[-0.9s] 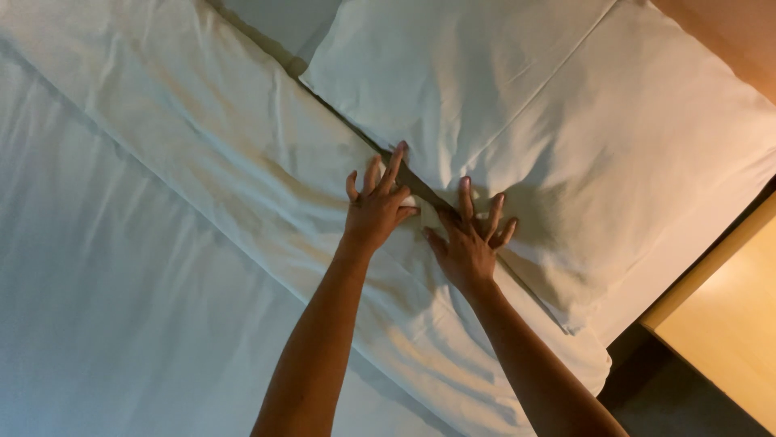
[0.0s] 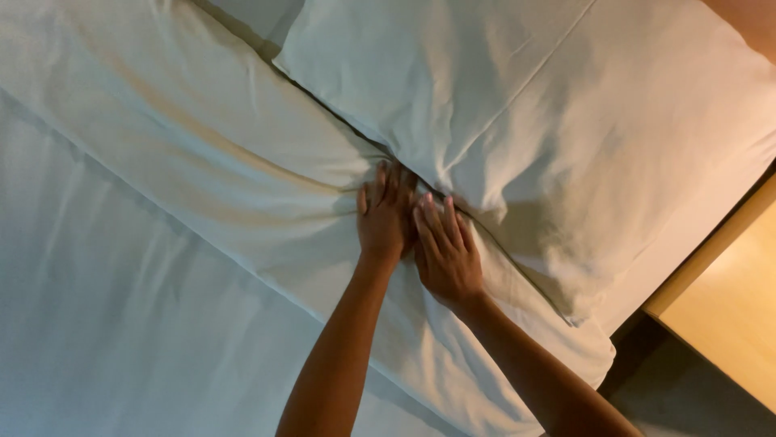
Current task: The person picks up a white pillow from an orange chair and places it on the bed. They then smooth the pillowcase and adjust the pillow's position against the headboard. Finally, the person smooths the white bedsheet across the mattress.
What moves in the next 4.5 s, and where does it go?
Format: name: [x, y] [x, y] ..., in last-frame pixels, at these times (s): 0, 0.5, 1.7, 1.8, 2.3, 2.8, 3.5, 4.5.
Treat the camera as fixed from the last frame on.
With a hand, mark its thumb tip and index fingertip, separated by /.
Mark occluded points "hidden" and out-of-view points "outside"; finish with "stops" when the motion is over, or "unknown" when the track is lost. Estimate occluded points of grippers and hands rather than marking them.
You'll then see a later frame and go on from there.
white bedsheet with folded top edge: [230, 237] [220, 239] [285, 278] [288, 275] [297, 275] [294, 276] [286, 282] [250, 276]
left hand: [418, 200]/[409, 168] [444, 252]/[437, 216] [501, 283]/[503, 252] [509, 279]/[518, 255] [520, 253]/[511, 251] [520, 261]/[523, 245] [467, 286]/[457, 252] [426, 335]/[428, 303]
right hand: [418, 244]/[419, 208] [447, 287]/[452, 246] [528, 280]/[546, 253] [525, 271]/[539, 250] [528, 269]/[533, 254] [531, 249]/[545, 245] [531, 278]/[557, 255] [437, 365]/[462, 318]

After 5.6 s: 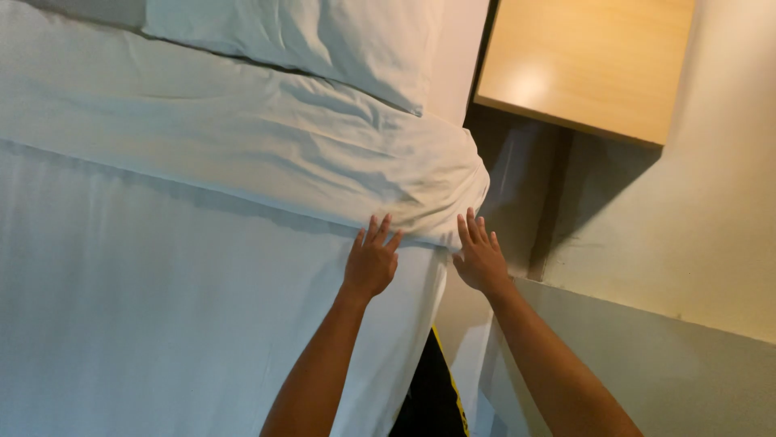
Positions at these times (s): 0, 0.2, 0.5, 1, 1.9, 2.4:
left hand: [397, 257]/[402, 232] [392, 277]/[394, 248] [349, 311]/[351, 266] outside/[208, 394] outside outside
right hand: [454, 257]/[460, 214] [477, 281]/[488, 231] [513, 328]/[541, 258] outside/[608, 420] outside outside

